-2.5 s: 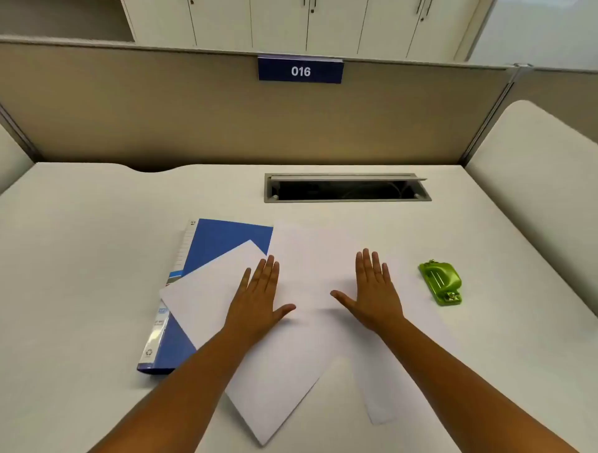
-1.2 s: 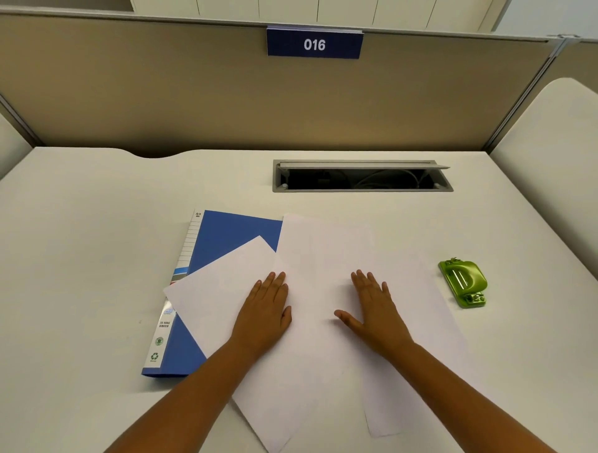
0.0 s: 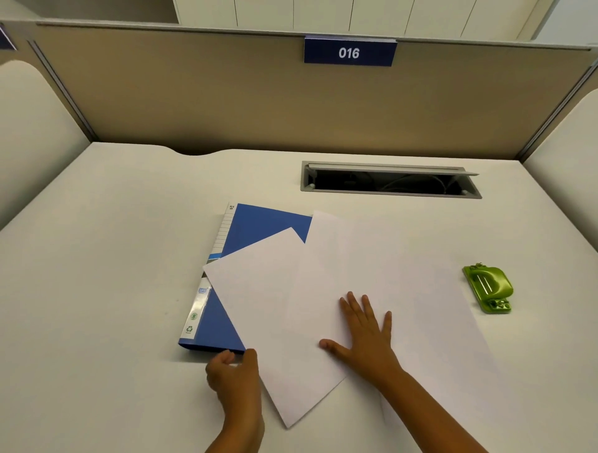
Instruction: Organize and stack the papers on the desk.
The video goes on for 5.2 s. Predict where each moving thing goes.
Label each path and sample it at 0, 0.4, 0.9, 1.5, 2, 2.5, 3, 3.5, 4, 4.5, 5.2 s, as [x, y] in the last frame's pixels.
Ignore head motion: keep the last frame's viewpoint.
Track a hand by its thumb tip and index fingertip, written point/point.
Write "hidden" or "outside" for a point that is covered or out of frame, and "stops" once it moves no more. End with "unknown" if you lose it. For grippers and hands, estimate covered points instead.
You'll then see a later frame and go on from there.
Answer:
white paper sheet: [435, 332] [435, 332] [423, 333] [447, 330] [497, 221] [342, 285] [323, 295] [343, 221] [355, 224] [360, 223] [368, 291]
white paper sheet: [285, 318] [288, 303] [305, 278] [317, 291] [330, 297] [278, 301] [278, 361] hidden hidden hidden hidden
left hand: [251, 352]/[243, 354] [269, 322]/[264, 317] [274, 292]/[270, 283] [273, 298]/[269, 289] [277, 306]/[274, 296] [274, 298]/[269, 295] [276, 299]/[272, 289] [284, 255]/[285, 247] [297, 262]/[291, 247] [296, 258]/[294, 253] [336, 324]/[302, 283]
right hand: [323, 340]/[343, 293] [330, 324]/[349, 287] [433, 334]/[479, 341] [458, 325]/[468, 315] [536, 234]/[550, 219] [372, 286]/[381, 277] [354, 280]/[374, 270] [409, 237]/[398, 229] [397, 259]/[395, 244] [402, 258]/[407, 241] [399, 296]/[432, 289]

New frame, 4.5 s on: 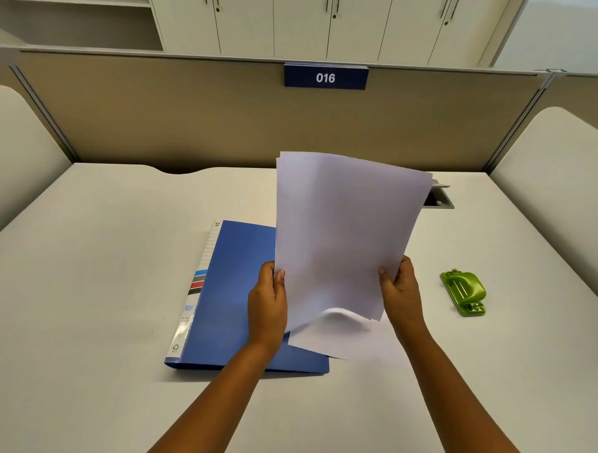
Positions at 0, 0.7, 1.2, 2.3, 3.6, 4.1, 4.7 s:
white paper sheet: [341, 235] [353, 301] [350, 298] [370, 221] [382, 233] [380, 240] [355, 267]
left hand: [281, 271]/[280, 267] [323, 334]/[288, 296] [321, 335]/[289, 298] [307, 239]/[307, 228] [320, 254]/[324, 254] [321, 262]/[325, 264] [302, 283]/[312, 284]
right hand: [382, 267]/[385, 251] [382, 304]/[412, 296] [373, 296]/[393, 306] [418, 246]/[426, 232] [436, 259]/[433, 241] [430, 266]/[427, 251] [408, 241]/[391, 231]

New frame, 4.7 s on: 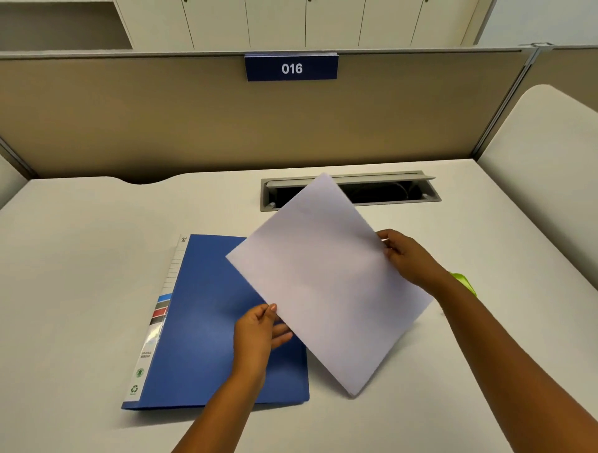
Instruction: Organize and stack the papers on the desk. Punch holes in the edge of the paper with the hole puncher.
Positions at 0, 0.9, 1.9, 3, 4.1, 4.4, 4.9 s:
green hole puncher: [464, 284] [464, 284] [464, 284] [464, 284] [464, 284] [464, 284] [446, 291]
white paper sheet: [332, 280] [358, 242] [385, 242] [386, 242] [307, 286] [307, 305] [307, 304]
left hand: [272, 305]/[283, 304] [298, 270]/[299, 278] [318, 231]/[321, 224] [320, 245]/[326, 236] [268, 326]/[271, 322] [271, 339]/[271, 337] [280, 347]/[280, 345]
right hand: [389, 247]/[371, 237] [411, 266]/[408, 244] [472, 212]/[451, 202] [466, 222]/[448, 223] [331, 227]/[327, 235] [353, 240]/[354, 228] [454, 280]/[460, 292]

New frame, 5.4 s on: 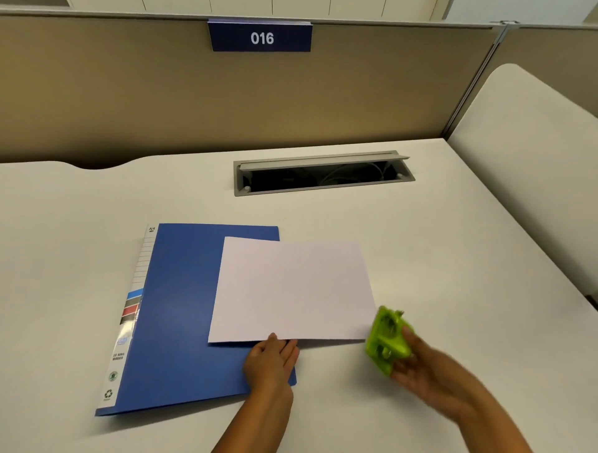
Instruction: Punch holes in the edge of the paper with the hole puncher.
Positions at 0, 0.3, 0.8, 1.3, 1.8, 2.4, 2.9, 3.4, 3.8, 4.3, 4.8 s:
green hole puncher: [388, 339] [329, 393] [323, 377] [325, 372] [333, 353] [338, 343] [339, 341] [340, 344] [339, 348] [339, 352] [352, 360]
white paper sheet: [292, 290] [300, 290] [297, 290] [295, 291] [299, 293] [305, 291] [302, 292] [302, 295] [298, 297] [298, 298] [295, 285]
left hand: [278, 337]/[277, 334] [283, 335]/[289, 335] [286, 334]/[293, 337] [288, 337]/[294, 340] [291, 338]/[298, 343] [296, 340]/[303, 344] [298, 339]/[305, 339] [302, 338]/[308, 338] [296, 340]/[300, 336] [298, 342]/[303, 338] [294, 321]/[298, 318]
right hand: [390, 335]/[377, 338] [334, 381]/[324, 392] [333, 357]/[322, 367] [333, 350]/[323, 360] [342, 333]/[328, 339] [339, 329]/[330, 334] [340, 323]/[332, 328] [338, 327]/[332, 327] [337, 329]/[330, 328] [337, 331]/[330, 332] [353, 329]/[344, 335]

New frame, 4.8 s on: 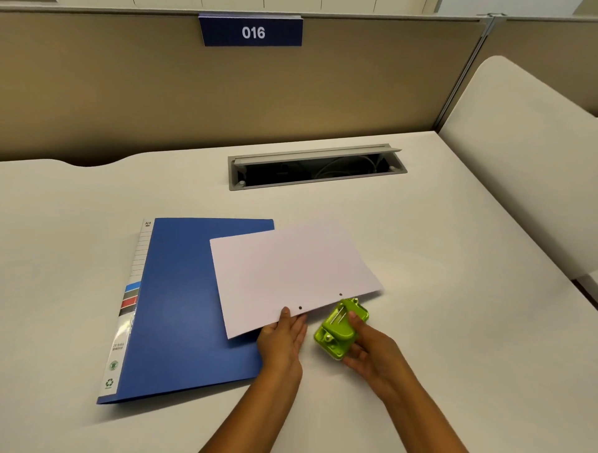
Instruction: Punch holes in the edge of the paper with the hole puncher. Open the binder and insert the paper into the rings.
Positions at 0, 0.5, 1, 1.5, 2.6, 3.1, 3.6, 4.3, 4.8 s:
blue ring binder: [192, 306] [192, 306] [192, 306] [192, 306] [206, 299] [207, 295] [148, 302] [120, 314] [120, 314]
green hole puncher: [340, 329] [430, 303] [408, 277] [403, 270] stops
white paper sheet: [290, 274] [290, 269] [297, 270] [299, 272] [340, 259] [356, 270] [332, 254] [314, 262] [314, 264]
left hand: [289, 309]/[294, 306] [276, 304]/[279, 306] [275, 305]/[280, 307] [275, 303]/[279, 305] [232, 383]/[229, 336] [215, 353]/[220, 316] [79, 369]/[91, 342] [49, 420]/[7, 444] [203, 301]/[200, 288]
right hand: [347, 314]/[339, 321] [436, 279]/[429, 288] [420, 254]/[414, 278] [413, 253]/[421, 259] [375, 304]/[373, 287] [375, 319]/[376, 306] [346, 307]/[351, 295] [328, 310]/[334, 298] [330, 312]/[336, 302]

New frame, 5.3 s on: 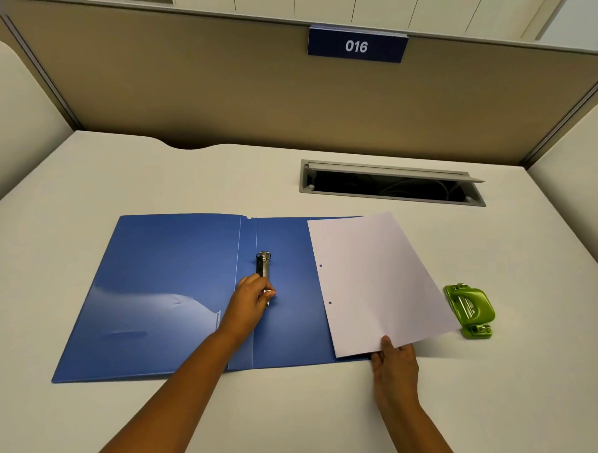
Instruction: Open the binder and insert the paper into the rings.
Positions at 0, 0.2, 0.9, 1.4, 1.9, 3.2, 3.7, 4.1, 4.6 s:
white paper sheet: [376, 283] [375, 283] [375, 282] [360, 278] [325, 262] [322, 273] stops
left hand: [270, 289]/[270, 290] [273, 288]/[275, 291] [243, 265]/[248, 260] [257, 274]/[256, 269] [260, 249]/[263, 255] [272, 256]/[270, 258] [268, 257]/[268, 258] [257, 287]/[263, 289] [266, 279]/[264, 294]
right hand: [387, 334]/[394, 324] [388, 334]/[395, 323] [387, 334]/[393, 322] [371, 333]/[376, 318] [335, 316]/[339, 306] [329, 319]/[331, 312] [321, 327]/[327, 321] [315, 323]/[329, 314] [309, 326]/[325, 318]

